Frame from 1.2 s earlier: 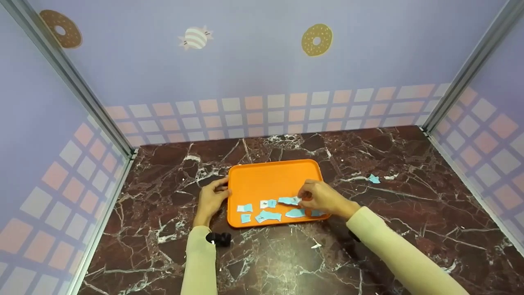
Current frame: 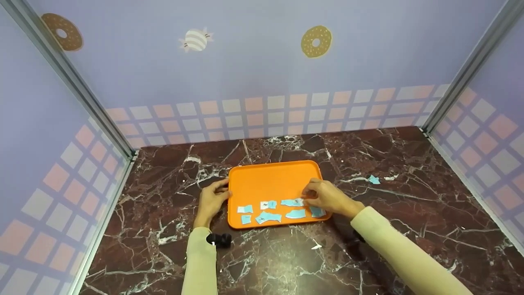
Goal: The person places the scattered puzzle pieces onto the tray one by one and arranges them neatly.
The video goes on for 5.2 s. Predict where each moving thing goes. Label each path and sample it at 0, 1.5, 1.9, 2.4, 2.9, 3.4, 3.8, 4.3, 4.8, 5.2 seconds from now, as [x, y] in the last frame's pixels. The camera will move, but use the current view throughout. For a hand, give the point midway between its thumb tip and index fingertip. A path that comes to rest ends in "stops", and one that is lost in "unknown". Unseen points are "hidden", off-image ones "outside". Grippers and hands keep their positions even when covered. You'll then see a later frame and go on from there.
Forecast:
right hand: [300, 196] [352, 175] [361, 174] [369, 177] [371, 178] [373, 180] [373, 181] [371, 183] [366, 184] [367, 185]

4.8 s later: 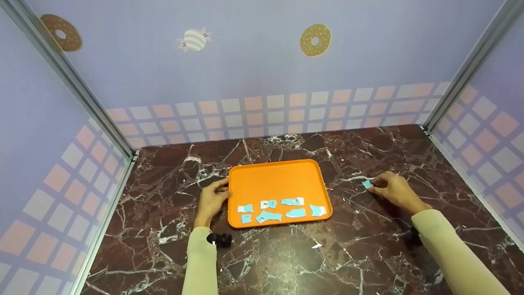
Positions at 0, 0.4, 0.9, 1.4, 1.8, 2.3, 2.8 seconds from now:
small light blue puzzle piece: [368, 184] [367, 185] [352, 182] [333, 185] [321, 191] [314, 196] [314, 197]
right hand: [367, 183] [368, 184] [352, 181] [335, 185] [323, 190] [316, 195] [315, 196]

